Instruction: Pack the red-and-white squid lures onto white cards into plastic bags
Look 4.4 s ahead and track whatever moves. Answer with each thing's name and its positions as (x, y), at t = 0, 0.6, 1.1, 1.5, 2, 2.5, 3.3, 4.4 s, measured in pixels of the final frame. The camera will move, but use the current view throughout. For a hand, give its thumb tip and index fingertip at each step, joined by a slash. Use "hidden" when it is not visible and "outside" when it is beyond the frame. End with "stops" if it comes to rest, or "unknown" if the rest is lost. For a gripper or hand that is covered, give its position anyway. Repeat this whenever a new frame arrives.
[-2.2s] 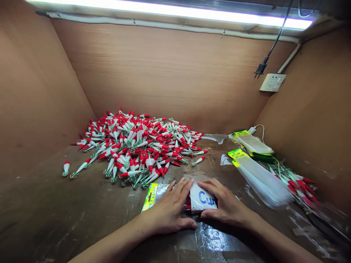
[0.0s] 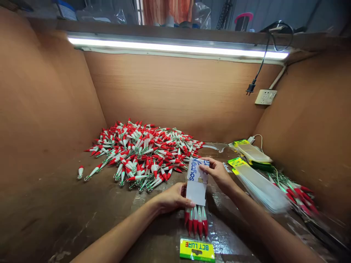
clear plastic bag of squid lures with yellow header: (196, 225) (192, 217) (195, 219) (194, 207) (195, 203) (194, 203) (191, 196) (193, 200)
white card with blue lettering: (197, 181) (213, 175) (215, 167) stops
left hand: (194, 208)/(200, 193) (192, 202)/(196, 180) (195, 204)/(200, 181) (197, 195)/(193, 195) (196, 191)/(190, 193) (194, 189)/(191, 192) (193, 184)/(192, 184) (196, 190)/(192, 191)
right hand: (201, 165)/(199, 160) (207, 168)/(205, 162) (192, 187)/(188, 190) (198, 178)/(192, 179) (198, 181)/(196, 183) (198, 181)/(197, 183) (198, 179)/(197, 177) (198, 180)/(195, 179)

